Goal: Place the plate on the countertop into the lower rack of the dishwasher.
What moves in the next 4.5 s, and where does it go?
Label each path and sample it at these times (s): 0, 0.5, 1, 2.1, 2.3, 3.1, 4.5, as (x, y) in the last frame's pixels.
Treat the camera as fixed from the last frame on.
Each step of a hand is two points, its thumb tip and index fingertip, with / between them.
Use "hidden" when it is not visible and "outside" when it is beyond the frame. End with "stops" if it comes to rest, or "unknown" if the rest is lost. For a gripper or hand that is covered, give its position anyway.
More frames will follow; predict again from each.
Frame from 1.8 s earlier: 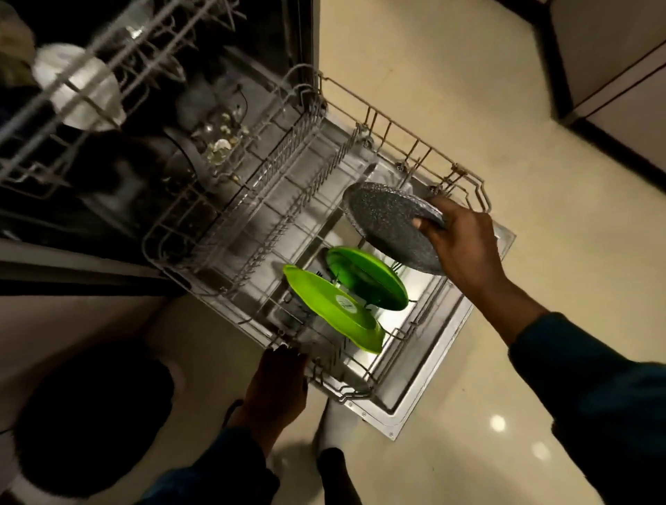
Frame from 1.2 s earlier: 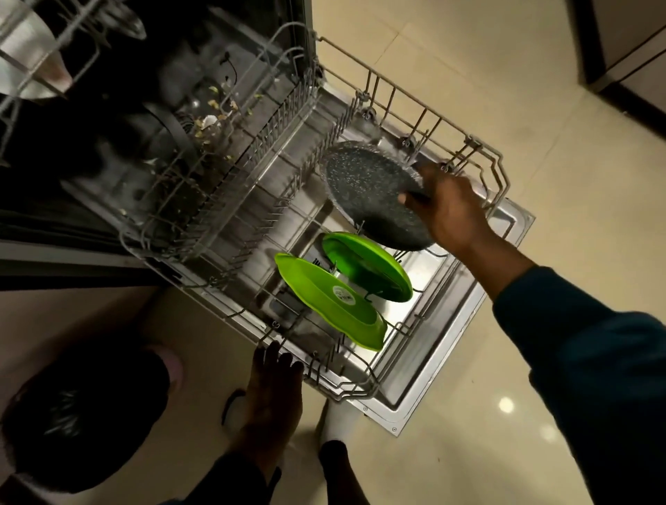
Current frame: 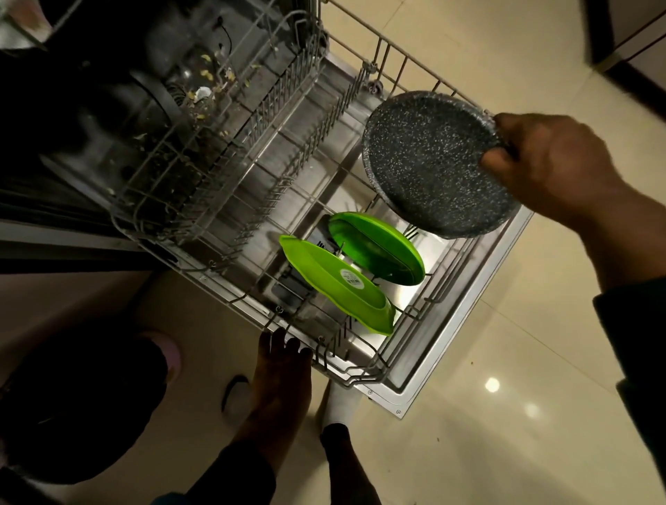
dark grey speckled plate: (439, 165) (414, 195) (421, 192) hidden hidden hidden hidden
left hand: (305, 356)/(310, 336) (306, 358)/(312, 337) (292, 349)/(315, 307) unknown
right hand: (486, 150)/(502, 153) (457, 196)/(472, 163) (378, 316)/(364, 279) unknown

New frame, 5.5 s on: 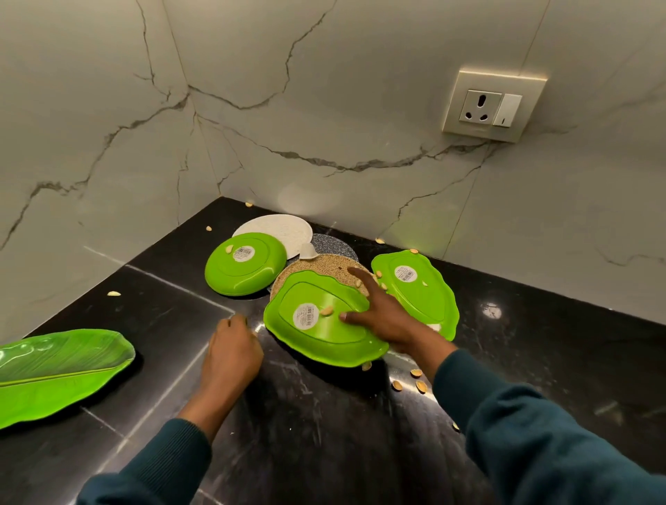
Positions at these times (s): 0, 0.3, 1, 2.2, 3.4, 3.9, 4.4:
green leaf-shaped plate: (323, 320) (308, 286) (421, 317) hidden outside outside outside
left hand: (246, 335)/(241, 325) (241, 336)/(238, 327) (302, 372)/(303, 349) outside outside outside outside
right hand: (338, 317)/(346, 278) (352, 292)/(334, 272) (481, 298)/(493, 293) unknown

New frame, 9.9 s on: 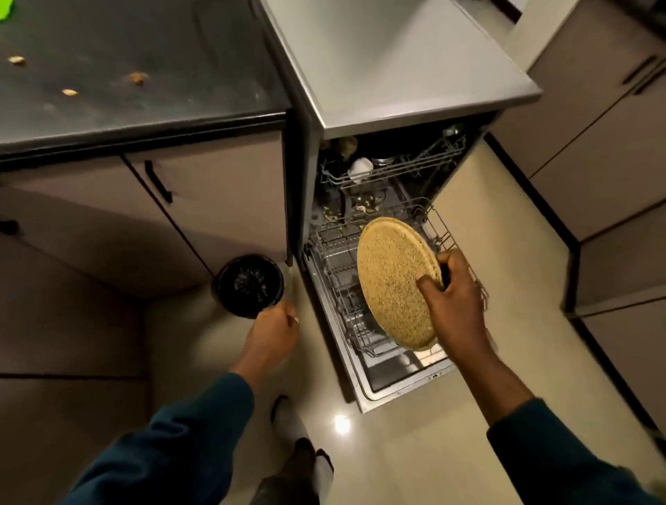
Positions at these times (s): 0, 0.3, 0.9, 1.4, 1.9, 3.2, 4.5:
tan speckled plate: (401, 283) (388, 290) (368, 299) (366, 301) (362, 301) hidden hidden
left hand: (289, 317)/(292, 314) (310, 316)/(316, 316) (346, 331)/(345, 321) (356, 330)/(361, 319) (333, 313)/(334, 311) outside outside
right hand: (420, 273)/(429, 267) (401, 289)/(407, 284) (376, 307)/(378, 301) (367, 317)/(377, 308) (378, 291)/(384, 290) (69, 186)/(47, 159) outside

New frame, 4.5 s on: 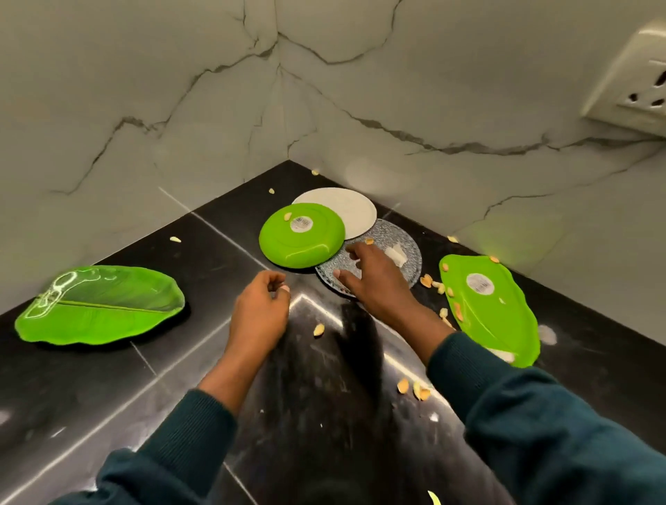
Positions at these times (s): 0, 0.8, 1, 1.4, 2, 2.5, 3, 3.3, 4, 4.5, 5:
round green plate: (302, 234) (314, 220) (311, 218) (336, 203) (481, 296) outside hidden hidden hidden hidden outside
left hand: (283, 287)/(285, 278) (286, 238)/(284, 240) (285, 246)/(285, 245) (282, 241)/(281, 234) (365, 315)/(362, 299) outside outside unknown
right hand: (336, 272)/(347, 248) (344, 211)/(328, 186) (338, 229)/(321, 195) (381, 185)/(371, 174) (568, 289)/(559, 279) outside unknown

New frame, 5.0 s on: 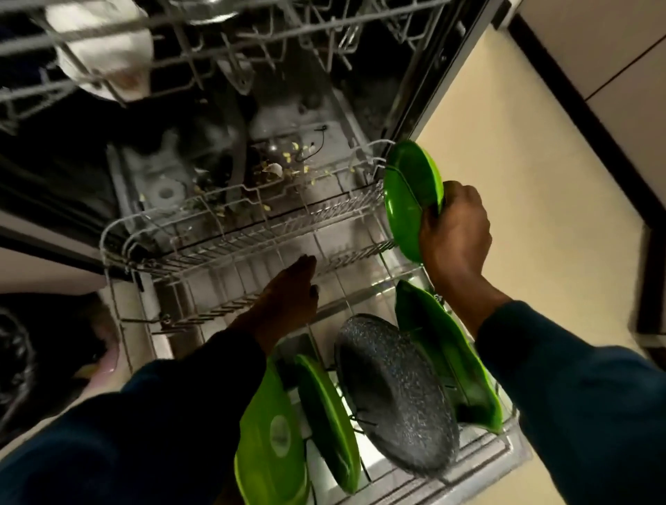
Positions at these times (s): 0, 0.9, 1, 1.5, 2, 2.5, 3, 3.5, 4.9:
round green plate: (413, 201) (382, 212) (382, 212) (382, 212) (382, 212) (382, 212) hidden hidden hidden
left hand: (315, 283)/(309, 252) (245, 268)/(247, 237) (201, 291)/(205, 260) unknown
right hand: (437, 202)/(441, 190) (360, 281)/(369, 243) (337, 315)/(345, 275) unknown

